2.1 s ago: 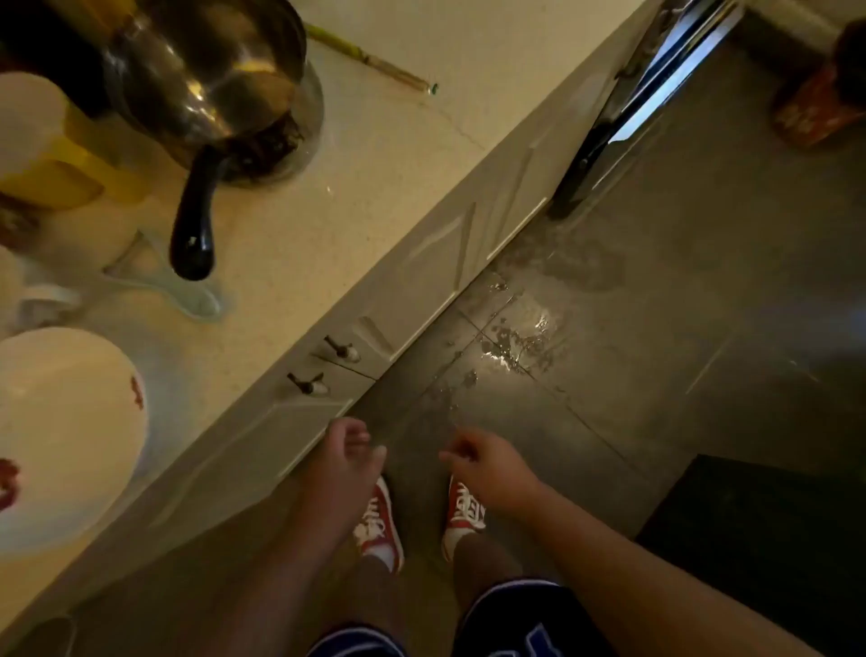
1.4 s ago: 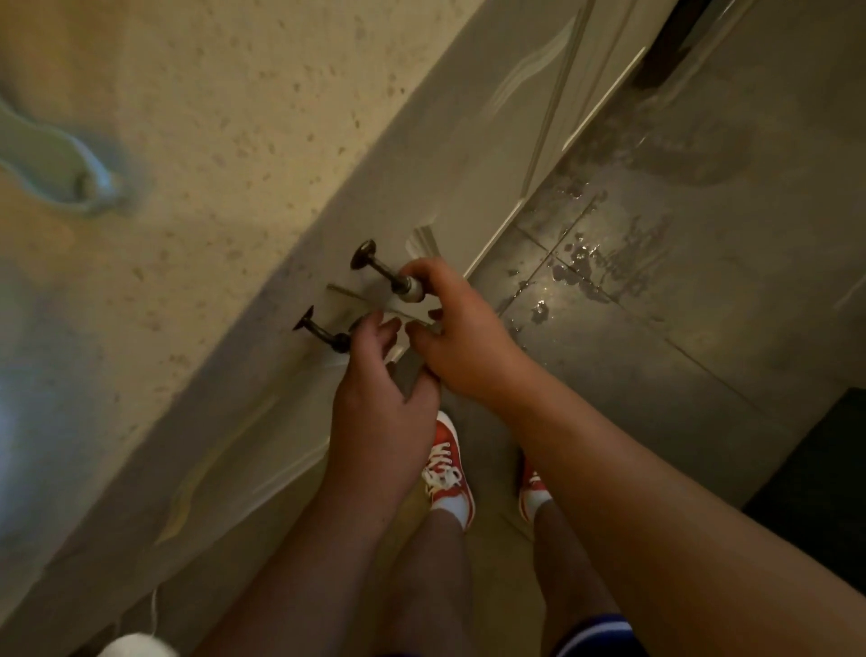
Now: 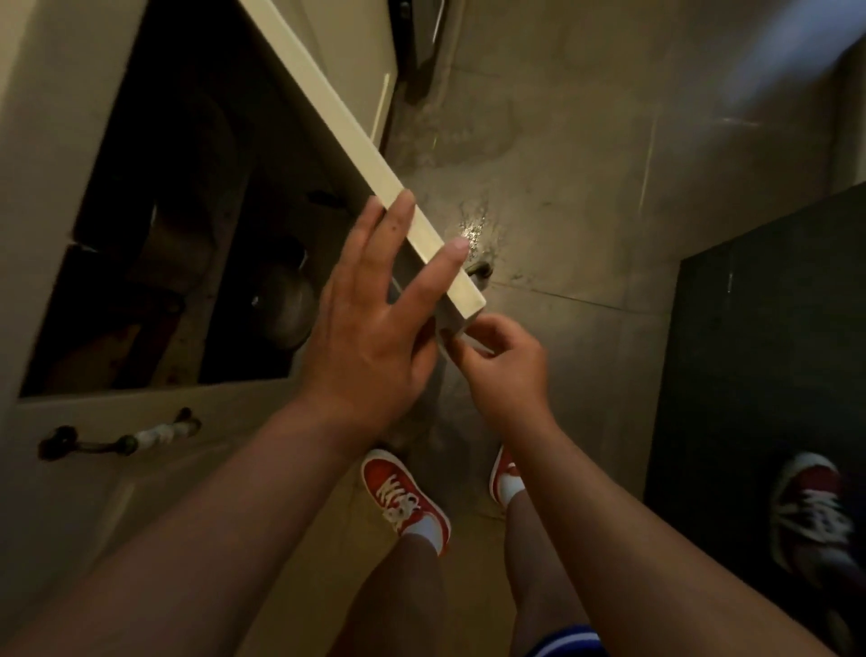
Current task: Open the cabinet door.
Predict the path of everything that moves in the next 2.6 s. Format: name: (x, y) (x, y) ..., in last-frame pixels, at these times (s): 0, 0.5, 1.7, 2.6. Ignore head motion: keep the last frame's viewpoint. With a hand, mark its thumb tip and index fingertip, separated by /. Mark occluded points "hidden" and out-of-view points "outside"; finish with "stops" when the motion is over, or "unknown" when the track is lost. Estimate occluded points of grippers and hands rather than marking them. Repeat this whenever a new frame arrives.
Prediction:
white cabinet door: (355, 183) (371, 129) (450, 110) (450, 110)
white cabinet door: (122, 481) (122, 481) (122, 481) (129, 606)
left hand: (431, 322)/(450, 237) (547, 207)/(584, 88) (502, 251)/(484, 224) (196, 429)/(153, 423)
right hand: (446, 338)/(455, 318) (548, 213)/(553, 200) (541, 182)/(545, 171) (203, 401)/(167, 373)

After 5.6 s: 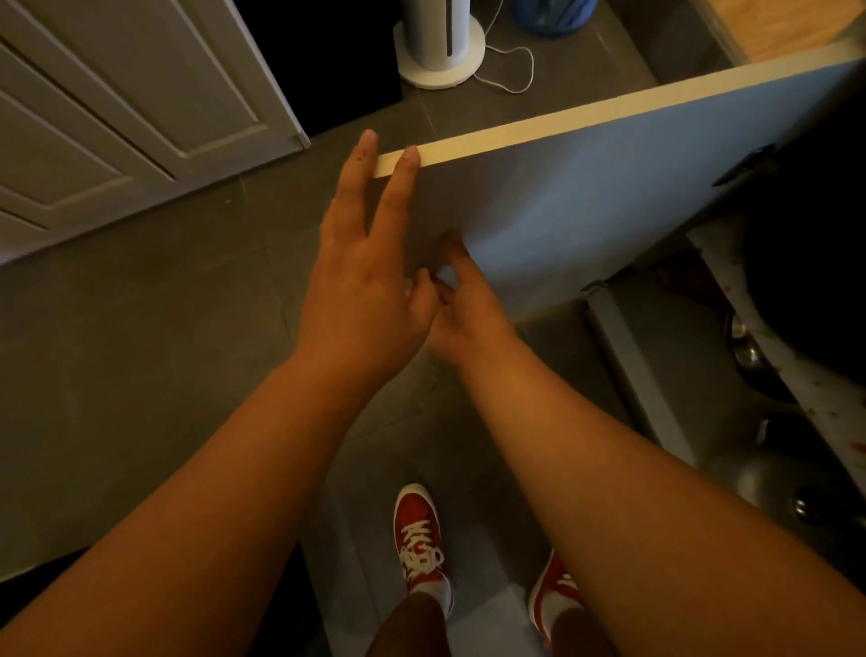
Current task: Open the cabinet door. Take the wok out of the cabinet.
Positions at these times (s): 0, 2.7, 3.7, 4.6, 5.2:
white cabinet door: (589, 203) (602, 258) (602, 258) (602, 258) hidden
black wok with wooden handle: (816, 264) outside hidden hidden hidden
right hand: (436, 241)/(419, 251) (711, 643)/(720, 655) unknown

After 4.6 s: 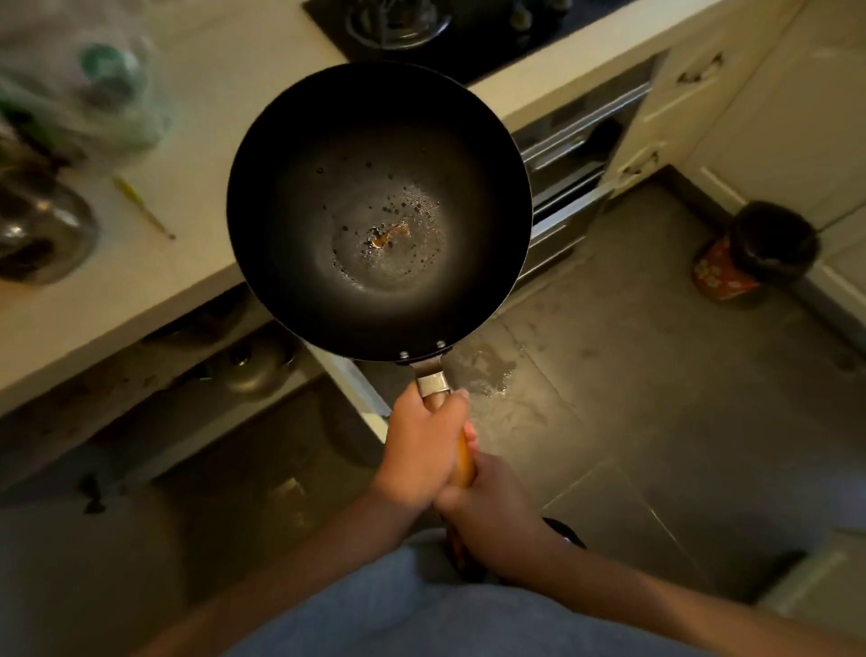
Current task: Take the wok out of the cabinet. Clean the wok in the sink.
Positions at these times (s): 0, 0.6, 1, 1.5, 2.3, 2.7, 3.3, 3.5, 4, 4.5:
black wok with wooden handle: (379, 217) (729, 117) outside outside outside outside outside outside outside outside
left hand: (461, 391)/(464, 401) (691, 297)/(691, 301) (817, 213)/(809, 221) outside outside outside outside outside outside outside
right hand: (431, 501)/(432, 511) (628, 342)/(627, 352) (732, 249)/(755, 241) outside outside outside outside outside outside outside

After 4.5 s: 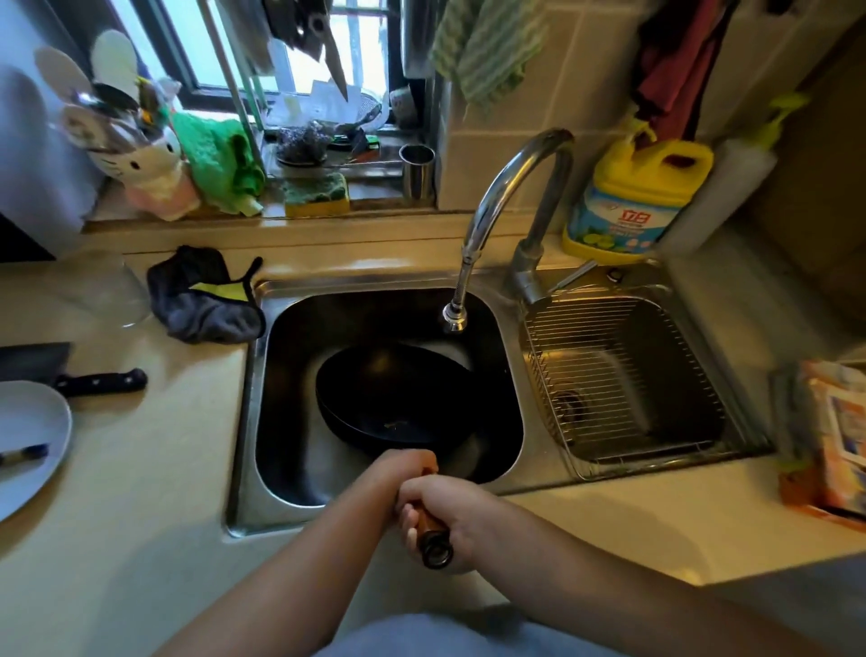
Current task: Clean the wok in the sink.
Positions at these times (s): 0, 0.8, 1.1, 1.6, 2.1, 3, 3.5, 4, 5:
black wok with wooden handle: (398, 397) (416, 397) (420, 399) (421, 400) (419, 400) (409, 404) (403, 374) (379, 365) (427, 379)
left hand: (435, 469)/(435, 478) (427, 474)/(432, 481) (425, 472)/(429, 480) (430, 470)/(431, 479) (430, 471)/(429, 479) (476, 450)/(476, 463) (499, 459)/(492, 463) (500, 457)/(487, 456) (518, 449)/(515, 454)
right hand: (393, 514)/(394, 509) (574, 269)/(572, 279) (582, 262)/(575, 267) (584, 276)/(583, 271) (555, 309)/(550, 316) (454, 501)/(455, 495) (507, 526)/(486, 509) (535, 534)/(510, 517) (541, 534)/(520, 516)

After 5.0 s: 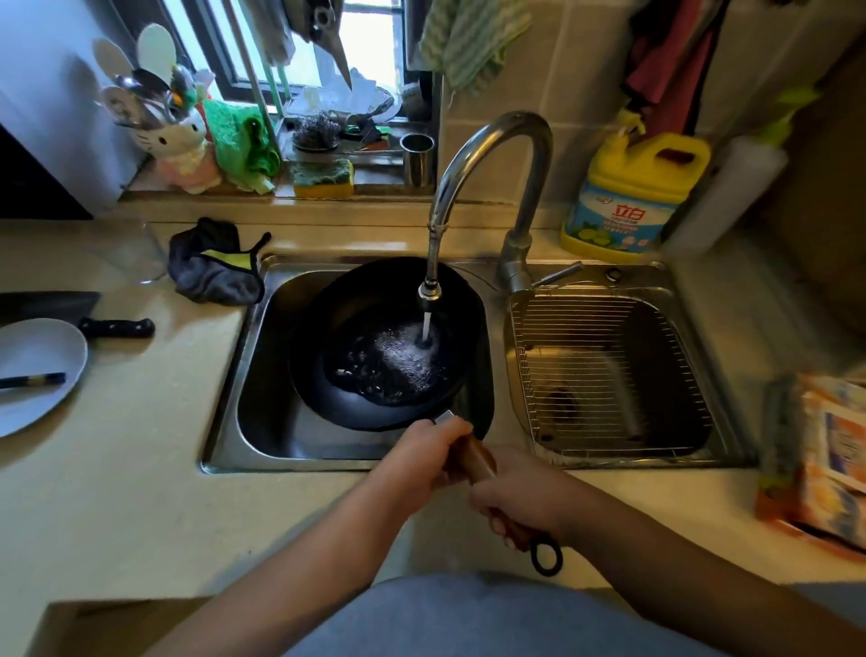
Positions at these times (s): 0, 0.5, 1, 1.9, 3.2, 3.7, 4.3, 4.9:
black wok with wooden handle: (387, 345) (395, 340) (361, 350) (346, 360) (392, 364) (404, 346) (422, 315) (440, 322)
left hand: (470, 423)/(471, 431) (476, 433)/(482, 434) (464, 430)/(457, 430) (431, 408)/(423, 436) (459, 378)/(462, 387) (464, 367)/(459, 375) (467, 349)/(465, 357) (480, 358)/(477, 371)
right hand: (470, 500)/(456, 483) (482, 510)/(474, 486) (481, 509)/(470, 494) (462, 512)/(446, 496) (472, 428)/(467, 429) (467, 399)/(460, 403) (452, 347)/(442, 352) (463, 347)/(447, 355)

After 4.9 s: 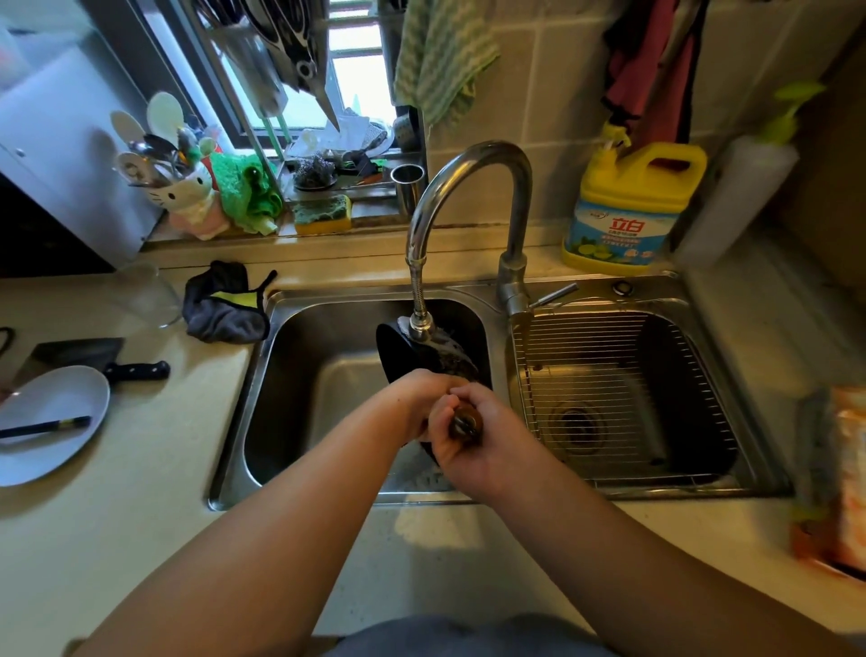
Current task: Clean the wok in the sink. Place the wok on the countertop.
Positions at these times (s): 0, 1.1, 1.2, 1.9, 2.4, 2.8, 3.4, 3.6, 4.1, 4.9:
black wok with wooden handle: (424, 355) (370, 383) (365, 385) (342, 385) (342, 378) (341, 376) (324, 372) (314, 376) (303, 373) (270, 435)
left hand: (469, 389)/(466, 402) (407, 414)/(415, 418) (404, 418)/(415, 420) (397, 411)/(399, 415) (386, 414)/(388, 417) (384, 415)/(386, 418) (376, 413)/(377, 421) (369, 416)/(373, 427) (369, 458)/(363, 463) (388, 503)/(372, 535)
right hand: (442, 383)/(432, 389) (392, 460)/(391, 462) (392, 465)/(388, 464) (386, 442)/(401, 459) (563, 288)/(554, 295) (565, 272)/(556, 283) (362, 437)/(352, 477) (337, 459)/(345, 462) (324, 533)/(331, 521) outside

